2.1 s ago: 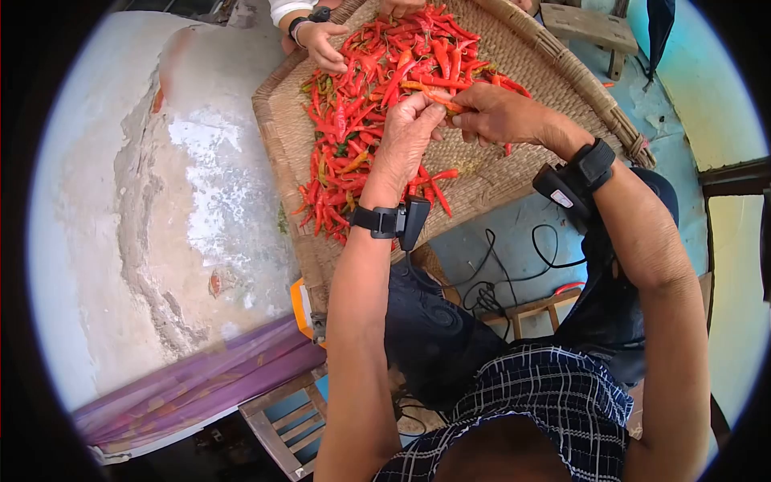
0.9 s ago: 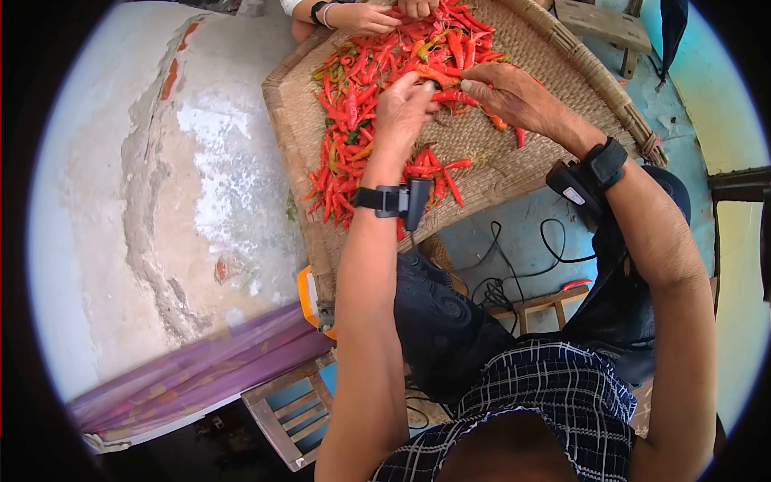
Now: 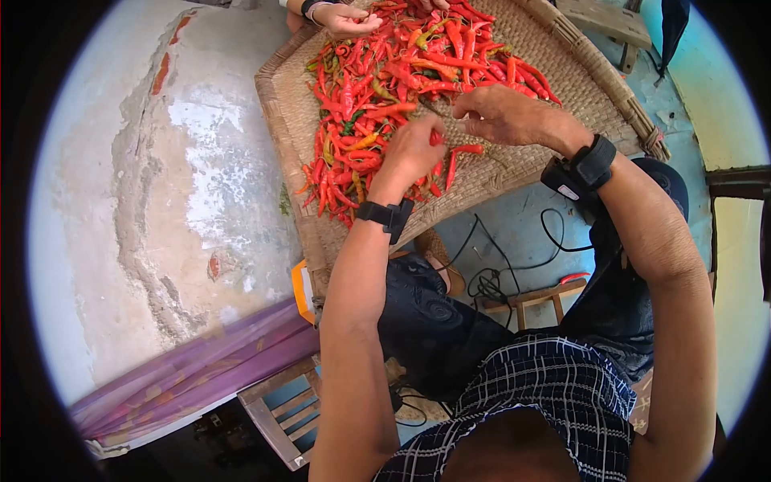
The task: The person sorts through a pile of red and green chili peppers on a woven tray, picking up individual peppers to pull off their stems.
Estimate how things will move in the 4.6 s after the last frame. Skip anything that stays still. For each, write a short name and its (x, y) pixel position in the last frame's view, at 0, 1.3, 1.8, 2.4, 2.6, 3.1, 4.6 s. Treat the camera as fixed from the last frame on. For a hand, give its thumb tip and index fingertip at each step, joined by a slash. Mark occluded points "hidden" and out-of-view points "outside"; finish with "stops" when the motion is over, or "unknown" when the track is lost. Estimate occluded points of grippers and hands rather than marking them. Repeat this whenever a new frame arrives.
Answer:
plump red chili pepper: (435, 137) (438, 120) (456, 105) (455, 111) (456, 106) (452, 110) hidden
slender red chili pepper: (452, 170) (452, 170) (452, 170) (452, 170) (452, 170) (452, 170) (438, 187)
left hand: (442, 147)/(436, 133) (421, 91)/(410, 81) (444, 91)/(432, 80) (439, 94)/(429, 81) (441, 98)/(430, 82) (426, 86)/(417, 68) (452, 152)/(446, 145)
right hand: (465, 128)/(459, 115) (465, 110)/(470, 110) (455, 125)/(475, 112) (459, 61)/(476, 65) (463, 122)/(466, 105) (464, 124)/(469, 116) (479, 64)/(476, 55)

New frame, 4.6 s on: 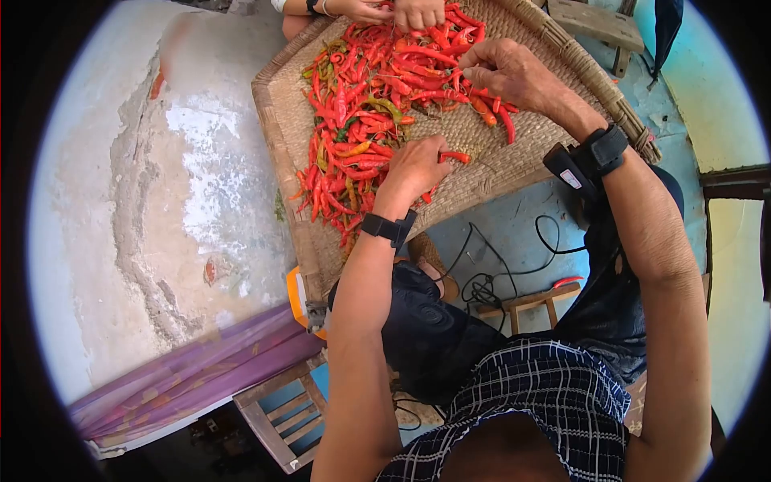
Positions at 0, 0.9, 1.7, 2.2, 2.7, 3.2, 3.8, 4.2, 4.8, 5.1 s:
left hand: (443, 158)/(437, 151) (388, 138)/(373, 98) (442, 139)/(443, 122) (431, 132)/(433, 112) (422, 158)/(421, 153) (471, 138)/(467, 116) (430, 103)/(427, 91) (440, 128)/(423, 108) (421, 135)/(417, 127) (421, 129)/(420, 121)
right hand: (468, 71)/(465, 63) (461, 93)/(460, 87) (474, 116)/(465, 104) (479, 136)/(479, 127) (454, 71)/(454, 65) (451, 80)/(448, 69) (418, 87)/(438, 91) (436, 20)/(436, 25) (449, 110)/(435, 92) (452, 140)/(447, 123)

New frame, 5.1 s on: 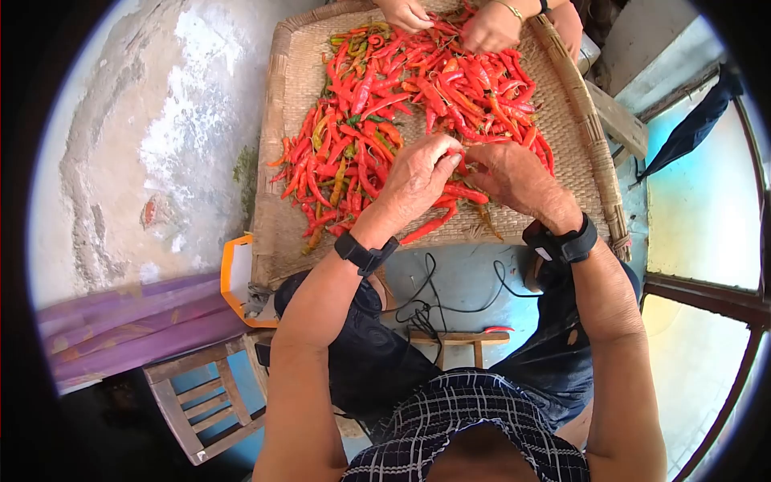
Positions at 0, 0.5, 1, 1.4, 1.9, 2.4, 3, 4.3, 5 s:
long red chili pepper: (429, 227) (429, 227) (429, 227) (429, 227) (447, 192) (414, 204) stops
thin red chili pepper: (458, 153) (484, 119) hidden hidden hidden hidden hidden hidden hidden
curved red chili pepper: hidden hidden (434, 139) (458, 116) hidden hidden hidden hidden hidden
bunch of red and greenish chili peppers: hidden hidden hidden hidden hidden (416, 143) (408, 139) (393, 128) (384, 124)
left hand: (456, 158)/(457, 150) (419, 135)/(420, 132) (421, 138)/(423, 130) (433, 150)/(431, 139) (436, 198)/(432, 184) (414, 161)/(404, 151) (419, 146)/(414, 149) (406, 135)/(401, 137) (399, 125)/(397, 131)
right hand: (473, 179)/(476, 161) (472, 134)/(477, 139) (507, 87)/(495, 98) (462, 141)/(464, 143) (486, 168)/(495, 159) (486, 160)/(493, 160) (502, 97)/(511, 81) (491, 175)/(494, 162) (449, 159)/(445, 149)

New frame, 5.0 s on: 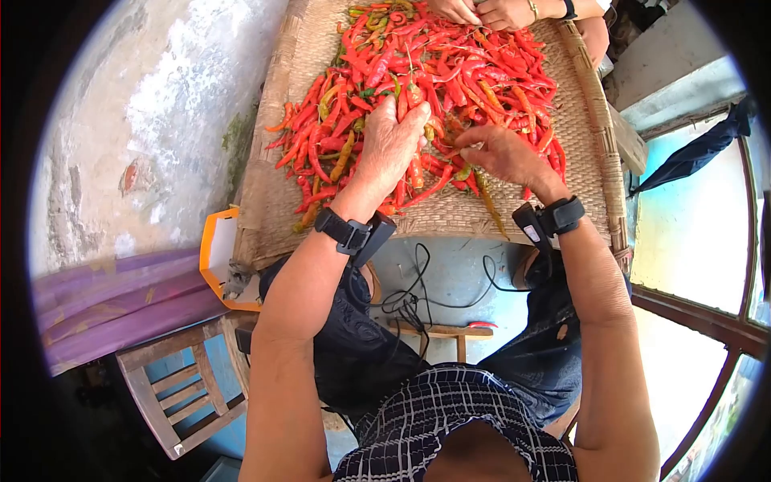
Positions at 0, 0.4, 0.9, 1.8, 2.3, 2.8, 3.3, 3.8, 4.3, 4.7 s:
yellow-green chili pepper: (464, 172) (468, 163) (471, 157) (495, 171) (494, 143) (463, 70) stops
right hand: (467, 149)/(463, 137) (471, 129)/(472, 140) (472, 141)/(476, 120) (477, 151)/(484, 157) (493, 110)/(493, 120) (476, 162)/(483, 157) (507, 78)/(500, 75) (462, 156)/(462, 145) (494, 97)/(493, 75) (467, 150)/(456, 134)

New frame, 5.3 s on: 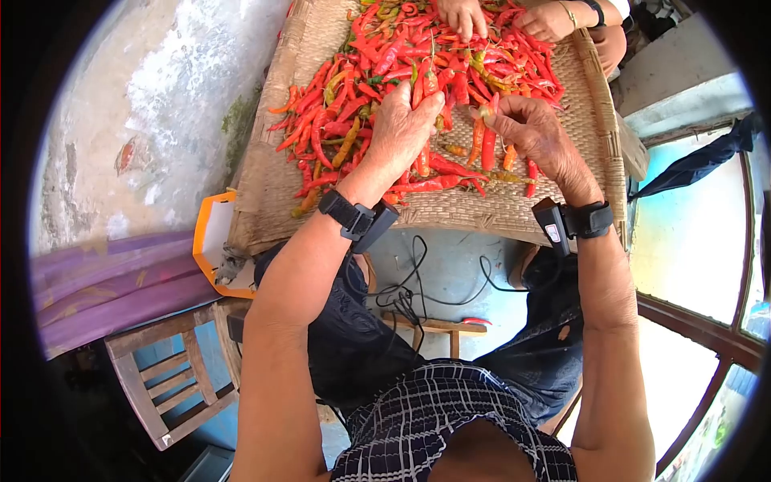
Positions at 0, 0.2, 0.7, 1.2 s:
orange chili pepper: (477, 139) (491, 120) hidden hidden
small brownish chili pepper: (454, 149) (454, 149) (459, 149) (476, 118)
right hand: (486, 121)/(494, 131) (498, 109)/(502, 121) (475, 153)/(478, 147) (526, 96)/(524, 91)

